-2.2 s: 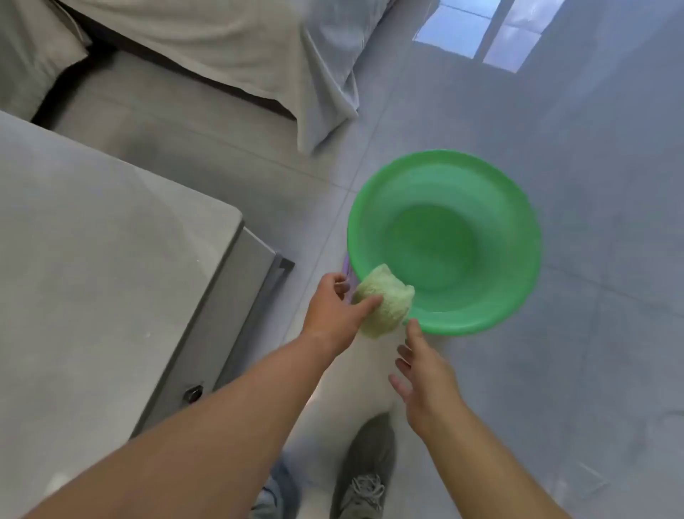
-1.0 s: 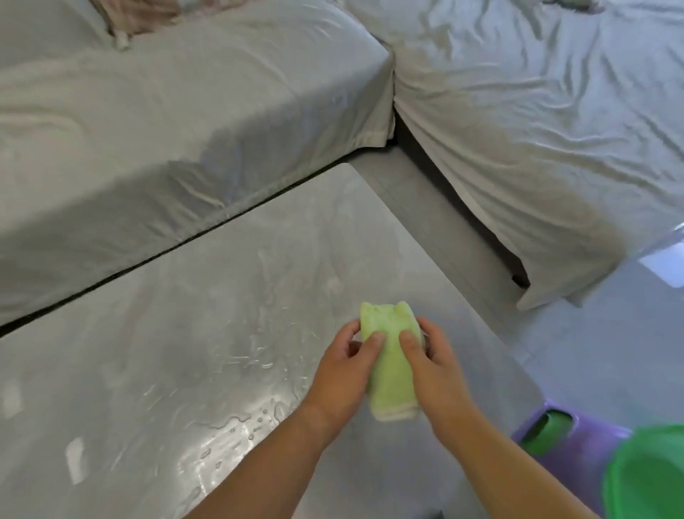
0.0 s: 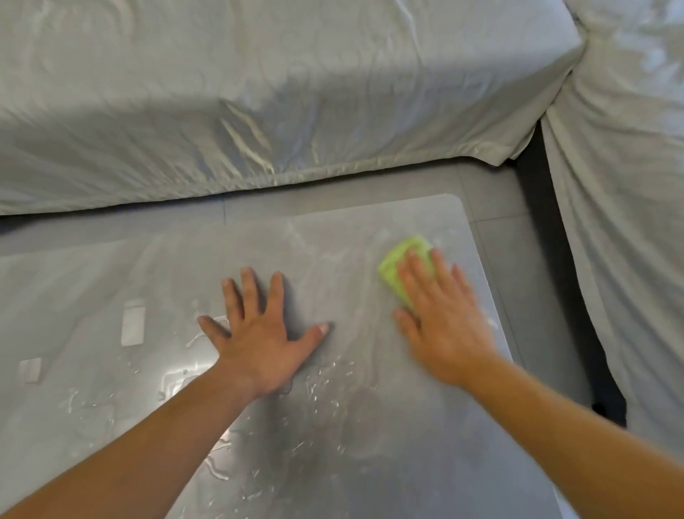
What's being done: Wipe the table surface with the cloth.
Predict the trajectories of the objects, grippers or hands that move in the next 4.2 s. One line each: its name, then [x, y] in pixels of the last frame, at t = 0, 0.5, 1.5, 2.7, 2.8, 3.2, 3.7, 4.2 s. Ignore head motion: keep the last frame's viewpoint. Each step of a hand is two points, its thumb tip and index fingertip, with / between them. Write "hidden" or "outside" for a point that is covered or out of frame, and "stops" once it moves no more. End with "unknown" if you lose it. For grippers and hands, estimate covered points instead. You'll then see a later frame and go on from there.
light green cloth: [407, 270] [400, 204] [338, 241] [438, 271] [435, 279] [414, 292] [314, 271] [311, 360]
left hand: [326, 325]/[275, 272] [320, 335]/[278, 271] [288, 330]/[264, 280] [298, 336]/[267, 284] [298, 336]/[268, 284] [297, 336]/[266, 284] [273, 384]/[252, 332] [276, 389]/[251, 331]
right hand: [401, 304]/[407, 260] [376, 230]/[393, 198] [349, 266]/[343, 230] [437, 301]/[443, 259] [427, 310]/[444, 267] [405, 324]/[417, 281] [319, 305]/[319, 263] [319, 401]/[310, 354]

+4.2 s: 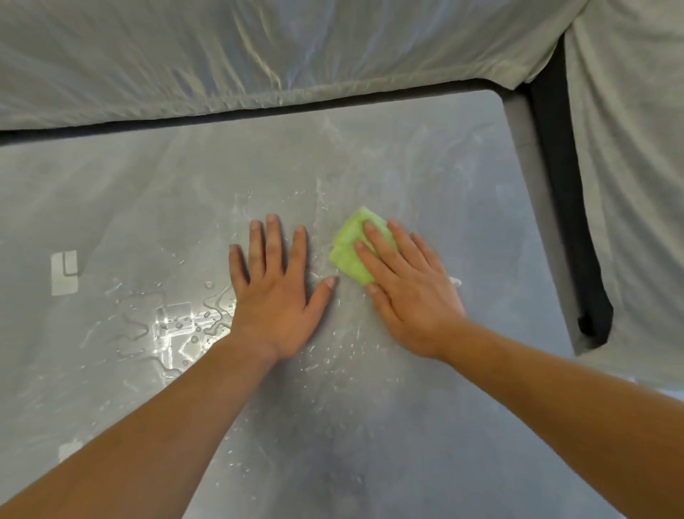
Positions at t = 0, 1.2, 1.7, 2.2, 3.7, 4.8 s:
light green cloth: [361, 247] [484, 256] [523, 308] [438, 346] [437, 309] [546, 415]
left hand: [330, 272]/[296, 223] [383, 323]/[352, 276] [381, 345]/[349, 300] [354, 361]/[334, 309] [359, 391]/[347, 338] [378, 401]/[353, 351]
right hand: [372, 283]/[358, 243] [482, 287]/[489, 246] [519, 342]/[529, 297] [446, 394]/[439, 347] [444, 351]/[442, 299] [540, 460]/[548, 409]

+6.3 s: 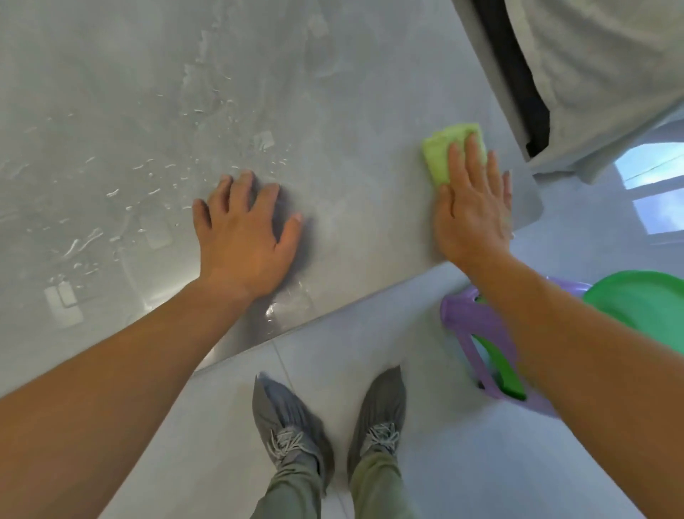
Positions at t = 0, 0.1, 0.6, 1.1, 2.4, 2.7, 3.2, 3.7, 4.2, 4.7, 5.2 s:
light green cloth: [451, 155] [459, 157] [501, 171] [312, 173] [226, 211] [237, 107] [261, 98] [227, 43] [200, 33] outside outside
left hand: [294, 215]/[275, 192] [313, 215]/[283, 183] [316, 220]/[283, 181] [251, 194]/[241, 162] [164, 160]/[158, 116] [166, 156]/[154, 109] [168, 153]/[160, 111] [146, 44]/[124, 11] [145, 24]/outside [114, 4]/outside [101, 4]/outside
right hand: [443, 191]/[452, 148] [448, 192]/[470, 149] [487, 203]/[508, 162] [313, 209]/[310, 168] [249, 242]/[224, 204] [247, 146]/[240, 102] [273, 130]/[261, 89] [243, 77]/[228, 45] [225, 56]/[201, 33] outside outside

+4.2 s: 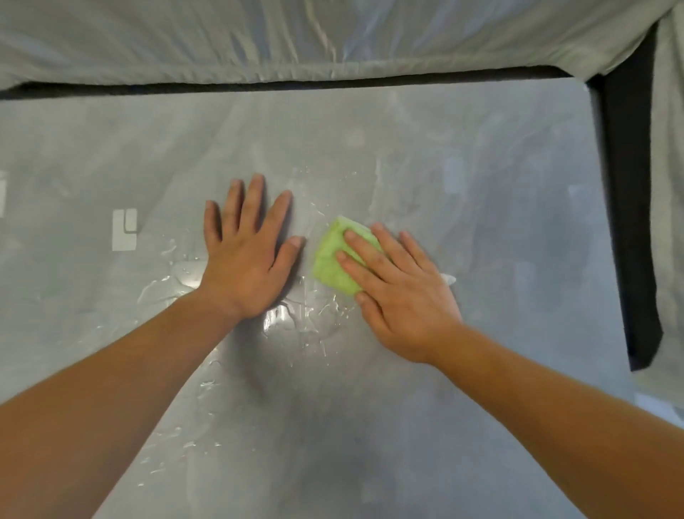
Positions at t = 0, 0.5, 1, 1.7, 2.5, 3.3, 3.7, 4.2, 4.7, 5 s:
light green cloth: [344, 257] [365, 143] [323, 101] [274, 134] [331, 167] [286, 284] [208, 226] [282, 268] [331, 312] [256, 335]
left hand: [295, 236]/[283, 193] [273, 206]/[252, 159] [261, 209]/[238, 156] [225, 225]/[203, 179] [213, 238]/[207, 197] [194, 282]/[186, 230] [188, 285]/[187, 233] [196, 286]/[190, 237] [191, 288]/[195, 251] [176, 378]/[185, 330]
right hand: [361, 292]/[345, 252] [371, 176]/[367, 137] [320, 130]/[328, 88] [283, 166]/[276, 126] [338, 199]/[332, 160] [291, 326]/[284, 281] [214, 262]/[213, 218] [292, 302]/[284, 260] [323, 350]/[337, 302] [250, 376]/[259, 325]

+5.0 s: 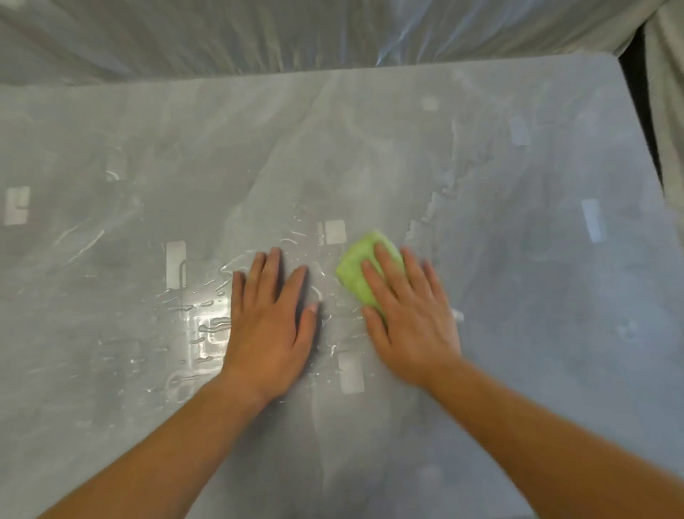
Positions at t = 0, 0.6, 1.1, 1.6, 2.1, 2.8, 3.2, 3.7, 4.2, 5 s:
light green cloth: [368, 268] [373, 234] [430, 301] [396, 393] [319, 437] [295, 443] [303, 343] [321, 301] [314, 266] [276, 125]
left hand: [310, 299]/[303, 266] [313, 340]/[301, 301] [331, 370]/[311, 316] [297, 399]/[293, 352] [264, 392]/[267, 345] [264, 329]/[250, 284] [262, 330]/[250, 286] [262, 315]/[254, 281] [250, 212]/[230, 171] [245, 210]/[228, 166]
right hand: [367, 303]/[367, 260] [378, 264]/[374, 224] [422, 336]/[430, 289] [384, 433]/[399, 379] [312, 485]/[322, 422] [313, 481]/[294, 429] [314, 383]/[301, 334] [340, 334]/[318, 295] [327, 299]/[312, 261] [273, 153]/[279, 121]

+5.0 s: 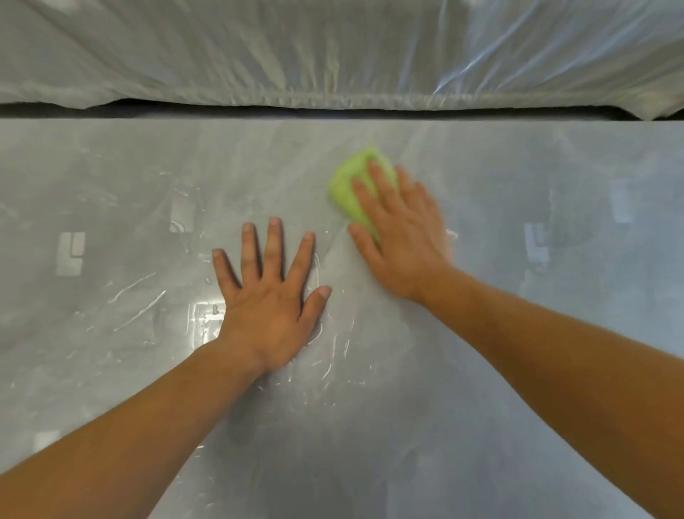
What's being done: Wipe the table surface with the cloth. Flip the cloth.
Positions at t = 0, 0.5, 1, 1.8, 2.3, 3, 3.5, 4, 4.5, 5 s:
light green cloth: [361, 187] [349, 226] [393, 277] [381, 253] [399, 268] [399, 242] [366, 218] [336, 228] [336, 271] [334, 338]
left hand: [323, 282]/[305, 229] [325, 280]/[307, 229] [381, 235]/[355, 193] [320, 197]/[320, 220] [376, 213]/[366, 242] [384, 182]/[355, 177] [315, 211]/[313, 197] [288, 213]/[283, 187] [278, 296]/[273, 263] [248, 378]/[247, 339]
right hand: [357, 221]/[361, 180] [356, 263]/[345, 223] [396, 270]/[415, 234] [396, 244]/[418, 243] [414, 256]/[394, 248] [401, 225]/[417, 241] [378, 248]/[369, 215] [345, 260]/[326, 220] [345, 309]/[321, 271] [343, 377]/[323, 328]

